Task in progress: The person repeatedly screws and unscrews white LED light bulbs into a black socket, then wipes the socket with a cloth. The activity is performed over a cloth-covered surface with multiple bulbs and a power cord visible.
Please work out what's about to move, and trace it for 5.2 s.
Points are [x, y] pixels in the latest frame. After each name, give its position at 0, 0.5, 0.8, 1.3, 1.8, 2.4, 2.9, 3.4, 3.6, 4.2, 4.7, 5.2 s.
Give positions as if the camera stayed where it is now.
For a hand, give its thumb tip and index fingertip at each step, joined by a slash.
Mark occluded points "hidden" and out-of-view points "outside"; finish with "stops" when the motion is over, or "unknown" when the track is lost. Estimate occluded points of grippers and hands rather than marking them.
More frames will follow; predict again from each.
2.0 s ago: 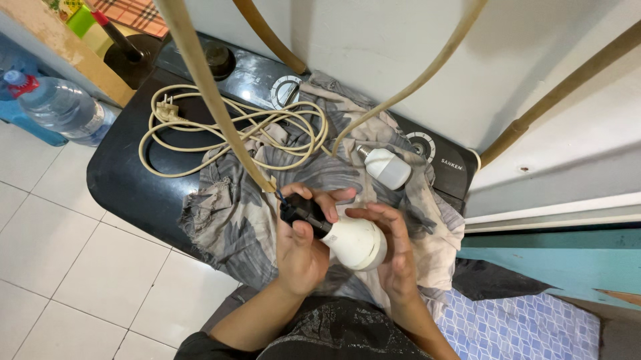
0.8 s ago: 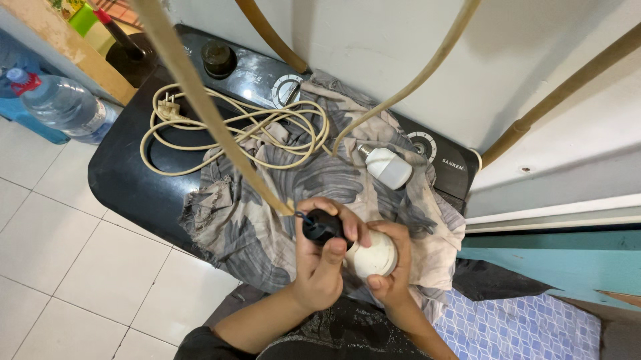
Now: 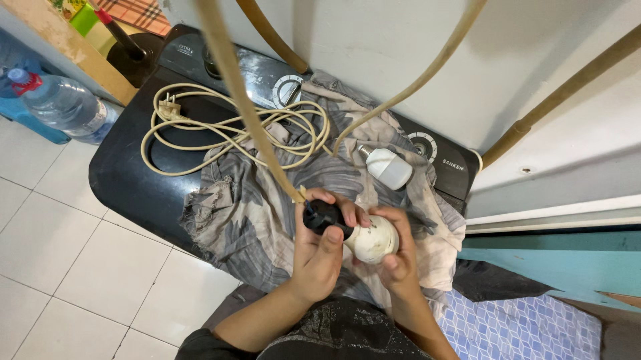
black lamp socket on a cord: [325, 218] [314, 219] [322, 213] [320, 220] [307, 218] [309, 215] [321, 220] [307, 215] [312, 217] [316, 218] [317, 217] [322, 219]
small round white LED bulb: [371, 239] [364, 245] [367, 239] [368, 243] [360, 242] [362, 239] [364, 244] [386, 215] [382, 201] [364, 198] stops
left hand: [335, 233]/[332, 200] [322, 237]/[320, 202] [328, 227]/[326, 196] [323, 237]/[323, 202] [307, 233]/[309, 198] [310, 228]/[311, 196] [325, 237]/[326, 202] [313, 229]/[307, 195] [319, 231]/[315, 198] [324, 229]/[319, 200] [325, 228]/[320, 200] [330, 235]/[324, 201]
right hand: [386, 256]/[375, 213] [409, 250]/[360, 216] [375, 264]/[381, 218] [396, 254]/[362, 215] [359, 274]/[378, 222] [357, 268]/[377, 226] [368, 266]/[372, 222] [377, 242]/[401, 209] [375, 221]/[395, 196] [356, 221]/[372, 194] [373, 217]/[391, 194] [389, 186]/[405, 159]

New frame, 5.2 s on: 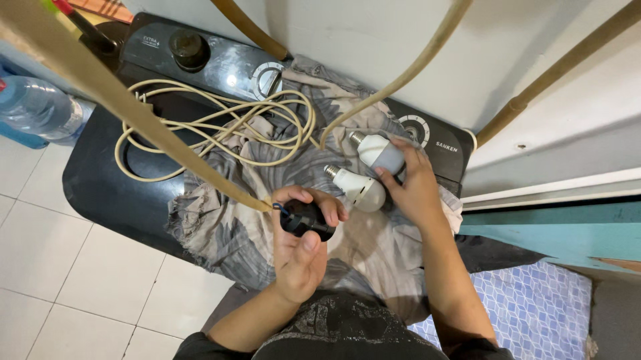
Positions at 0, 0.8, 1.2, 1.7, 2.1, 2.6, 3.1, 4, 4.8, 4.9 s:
black lamp socket on a cord: [306, 219] [310, 218] [312, 222] [318, 236] [304, 230] [314, 234] [309, 234] [322, 240] stops
large cylindrical white LED bulb: [380, 154] [379, 242] [372, 251] [367, 262] [362, 251] [368, 254] [366, 252] [374, 257] stops
left hand: [314, 236]/[306, 199] [303, 235]/[309, 190] [307, 243]/[314, 196] [318, 261]/[326, 215] [307, 253]/[307, 208] [319, 259]/[317, 211] [313, 259]/[314, 211] [326, 264]/[330, 220] [325, 271]/[332, 223] [327, 265]/[330, 219]
right hand: [378, 170]/[393, 141] [390, 265]/[402, 216] [379, 270]/[395, 223] [409, 250]/[370, 219] [348, 273]/[383, 221] [409, 258]/[361, 216] [384, 279]/[382, 222] [400, 269]/[369, 219] [416, 257]/[369, 222] [417, 259]/[369, 218]

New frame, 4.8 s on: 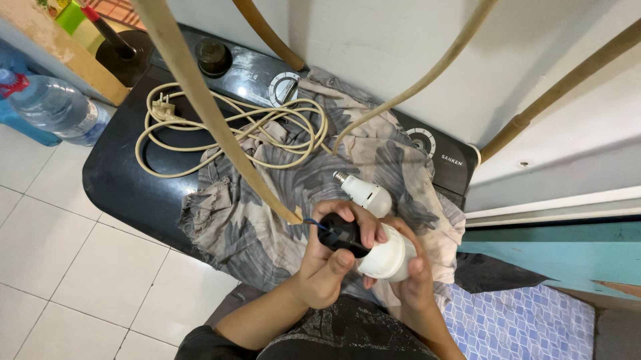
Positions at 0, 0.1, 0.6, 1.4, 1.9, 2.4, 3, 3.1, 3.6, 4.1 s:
black lamp socket on a cord: [340, 234] [338, 231] [336, 225] [341, 230] [325, 224] [350, 240] [354, 242] [352, 239] [338, 234] [337, 245]
large cylindrical white LED bulb: [386, 254] [384, 251] [381, 247] [380, 256] [374, 250] [382, 275] [386, 269] [387, 266] [382, 255] [376, 268]
left hand: [341, 256]/[347, 216] [343, 251]/[346, 212] [341, 246]/[342, 205] [350, 251]/[349, 212] [320, 245]/[333, 204] [351, 261]/[363, 223] [370, 268]/[369, 231] [370, 266]/[368, 229] [355, 256]/[348, 222] [351, 273]/[351, 233]
right hand: [422, 258]/[377, 225] [423, 259]/[377, 221] [383, 275]/[393, 223] [373, 280]/[390, 231] [427, 261]/[398, 206] [422, 261]/[365, 240] [406, 281]/[380, 247] [392, 286]/[387, 237] [415, 272]/[383, 214] [412, 271]/[359, 234]

